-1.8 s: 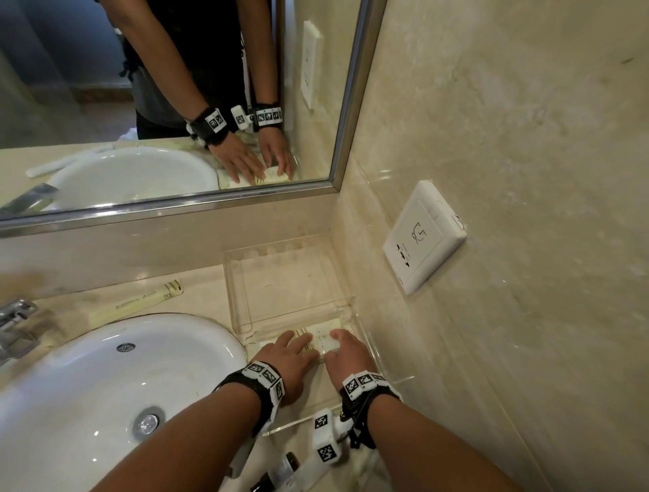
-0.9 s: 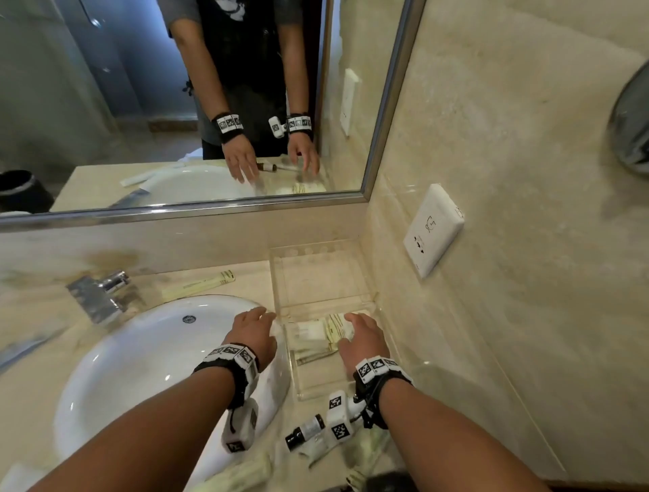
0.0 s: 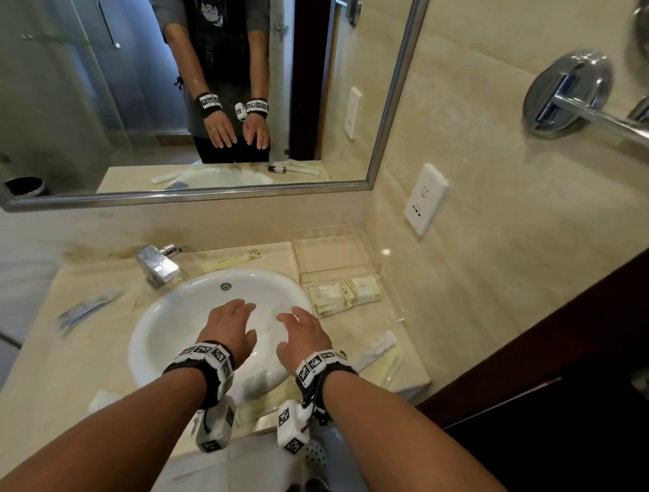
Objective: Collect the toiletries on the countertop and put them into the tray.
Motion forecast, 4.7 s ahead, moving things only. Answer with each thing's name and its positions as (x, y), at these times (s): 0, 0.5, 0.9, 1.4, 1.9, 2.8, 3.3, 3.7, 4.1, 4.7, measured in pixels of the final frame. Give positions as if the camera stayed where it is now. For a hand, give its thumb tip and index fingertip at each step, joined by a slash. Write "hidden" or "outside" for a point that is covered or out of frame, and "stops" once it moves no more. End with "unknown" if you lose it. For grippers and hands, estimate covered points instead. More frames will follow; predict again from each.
small dark bottle with white label: (332, 363) (332, 363) (332, 363) (332, 363) (332, 363) (332, 363) (332, 363) (335, 360) (338, 361) (333, 296)
long white sachet: (373, 352) (373, 352) (373, 352) (373, 352) (373, 352) (373, 352) (373, 352) (360, 340) (364, 341) (364, 288)
left hand: (252, 328)/(251, 302) (224, 331)/(224, 304) (174, 334)/(174, 309) (103, 366)/(115, 353) (178, 375)/(183, 352) (253, 359)/(256, 340) (301, 354)/(304, 339) (330, 361)/(332, 346) (332, 362)/(332, 355) (334, 301)/(331, 298)
right hand: (286, 342)/(280, 314) (265, 350)/(258, 321) (248, 341)/(241, 313) (274, 358)/(265, 331) (335, 379)/(328, 353) (377, 386)/(370, 368) (394, 380)/(392, 352) (376, 365)/(365, 344) (373, 358)/(365, 351) (366, 305)/(360, 305)

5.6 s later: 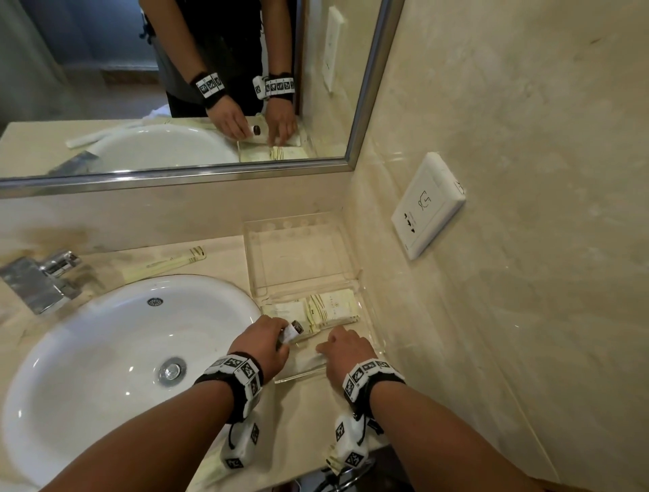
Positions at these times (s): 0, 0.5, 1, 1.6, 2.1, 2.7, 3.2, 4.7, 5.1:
small dark bottle with white label: (290, 332) (315, 330) (359, 304) (351, 294) (355, 297) (360, 306) stops
left hand: (289, 340)/(287, 336) (324, 342)/(318, 320) (332, 343)/(336, 315) (330, 344)/(338, 310) (323, 337)/(335, 308) (279, 347)/(285, 311) (234, 418)/(246, 376) outside outside
right hand: (337, 363)/(318, 348) (318, 334)/(323, 335) (357, 309)/(362, 304) (351, 305)/(347, 298) (347, 313)/(354, 291) (337, 355)/(335, 329) (285, 451)/(284, 408) (201, 491)/(196, 469) (204, 486)/(195, 470)

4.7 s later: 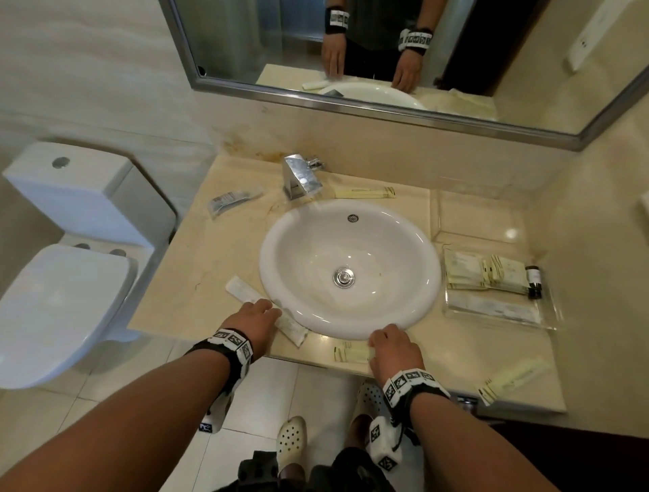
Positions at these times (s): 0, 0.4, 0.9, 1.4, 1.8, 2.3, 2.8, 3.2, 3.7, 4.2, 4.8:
long white sachet: (267, 309) (267, 309) (261, 303) (347, 341) (421, 326) (479, 314) (486, 290) (482, 257) (468, 253) (469, 248) (489, 244)
long yellow sachet: (360, 352) (359, 351) (391, 352) (461, 356) (490, 382) (495, 385) (500, 380) (495, 308) (483, 283) (485, 283) (509, 281)
long yellow sachet: (513, 380) (513, 380) (513, 380) (513, 380) (513, 380) (516, 393) (518, 384) (512, 310) (494, 282) (493, 284) (513, 283)
left hand: (269, 332)/(278, 311) (268, 330)/(280, 315) (286, 327)/(288, 315) (333, 337)/(337, 329) (401, 324)/(396, 319) (452, 312)/(446, 311) (463, 295)/(453, 292) (464, 265)/(448, 267) (455, 260)/(435, 266) (460, 254)/(440, 263) (484, 249)/(465, 255)
right hand: (377, 360)/(373, 344) (381, 357)/(370, 345) (412, 390)/(405, 370) (486, 376)/(472, 361) (519, 390)/(506, 372) (531, 395)/(513, 372) (533, 384)/(513, 364) (503, 321)/(508, 322) (504, 296)/(493, 293) (495, 298)/(482, 286) (495, 304)/(484, 301)

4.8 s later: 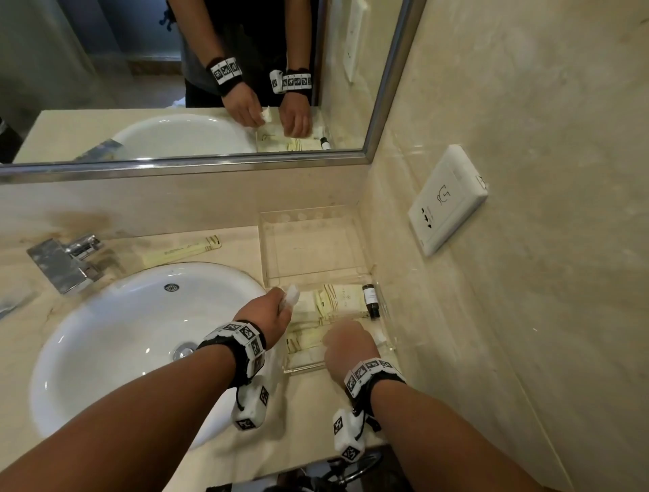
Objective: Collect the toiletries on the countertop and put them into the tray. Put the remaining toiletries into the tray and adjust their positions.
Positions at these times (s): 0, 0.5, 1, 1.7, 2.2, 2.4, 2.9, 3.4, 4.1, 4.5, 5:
long white sachet: (290, 298) (297, 316) (316, 349) (329, 348) (299, 357) stops
left hand: (294, 299)/(280, 310) (280, 296)/(280, 285) (289, 355)/(293, 348) (286, 361)/(295, 352) (280, 348)/(287, 329) (248, 335)/(250, 317) (119, 340)/(123, 321) (79, 321)/(85, 303) (150, 271)/(154, 256) (158, 274)/(160, 258) (151, 286)/(158, 268)
right hand: (332, 346)/(326, 342) (317, 330)/(313, 328) (350, 342)/(334, 336) (348, 342)/(350, 333) (324, 338)/(327, 322) (284, 331)/(284, 313) (181, 319)/(175, 303) (144, 303)/(140, 292) (186, 255)/(179, 240) (199, 252)/(192, 241) (192, 262)/(192, 260)

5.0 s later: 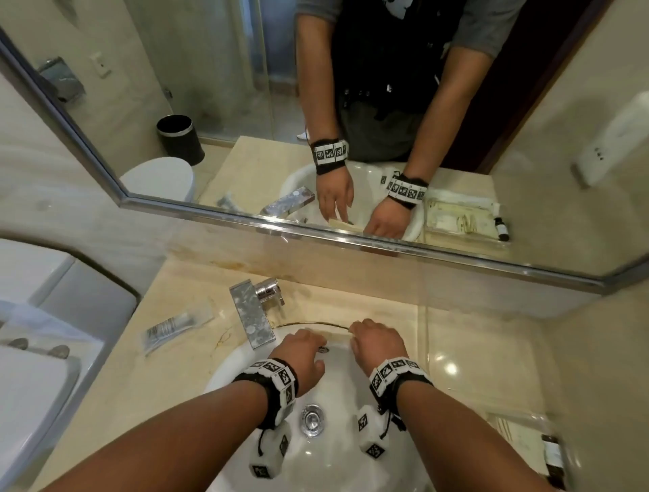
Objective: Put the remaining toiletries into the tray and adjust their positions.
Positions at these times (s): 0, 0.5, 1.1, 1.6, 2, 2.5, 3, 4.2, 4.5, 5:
long yellow sachet: (335, 327) (256, 374) (180, 347) (193, 340) (193, 346) (204, 393) (309, 448) (479, 488) (492, 491) outside
clear packet with grey razor: (175, 327) (175, 327) (175, 327) (190, 317) (187, 327) (195, 365) (284, 416) (440, 450) (461, 453) (504, 489)
left hand: (322, 359)/(326, 337) (232, 382)/(238, 360) (156, 349)/(163, 324) (160, 337)/(176, 315) (162, 353)/(170, 331) (180, 389)/(180, 369) (281, 436)/(270, 428) (443, 474)/(423, 466) (463, 475)/(442, 465) outside/(491, 468)
right hand: (356, 337)/(353, 332) (274, 385)/(282, 389) (204, 350)/(205, 344) (215, 343)/(218, 340) (216, 353)/(218, 349) (234, 389)/(237, 386) (342, 452)/(338, 443) outside/(507, 489) outside outside/(524, 490)

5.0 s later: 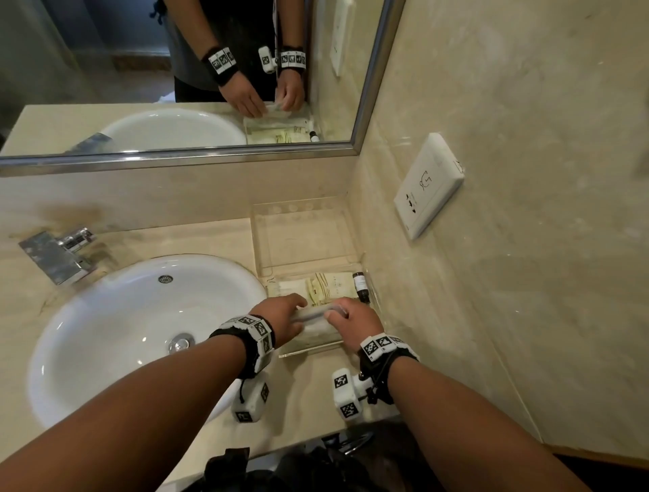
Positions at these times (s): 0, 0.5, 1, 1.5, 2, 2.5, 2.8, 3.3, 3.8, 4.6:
clear packet with grey razor: (317, 313) (330, 318) (327, 319) (342, 308) (349, 312) (324, 313) (324, 313) hidden hidden hidden
left hand: (300, 323)/(303, 303) (317, 332)/(314, 320) (317, 297)/(313, 271) (326, 318)/(326, 296) (322, 326)/(329, 306) (319, 312)/(310, 285) (319, 317)/(307, 292) (322, 313)/(313, 289) (323, 317)/(313, 298) (324, 318)/(317, 296)
right hand: (328, 310)/(326, 306) (348, 314)/(344, 298) (327, 309)/(336, 320) (347, 321)/(337, 322) (359, 306)/(354, 328) (340, 298)/(337, 279) (328, 298)/(327, 276) (323, 309)/(320, 288) (324, 310)/(321, 289) (325, 309)/(324, 293)

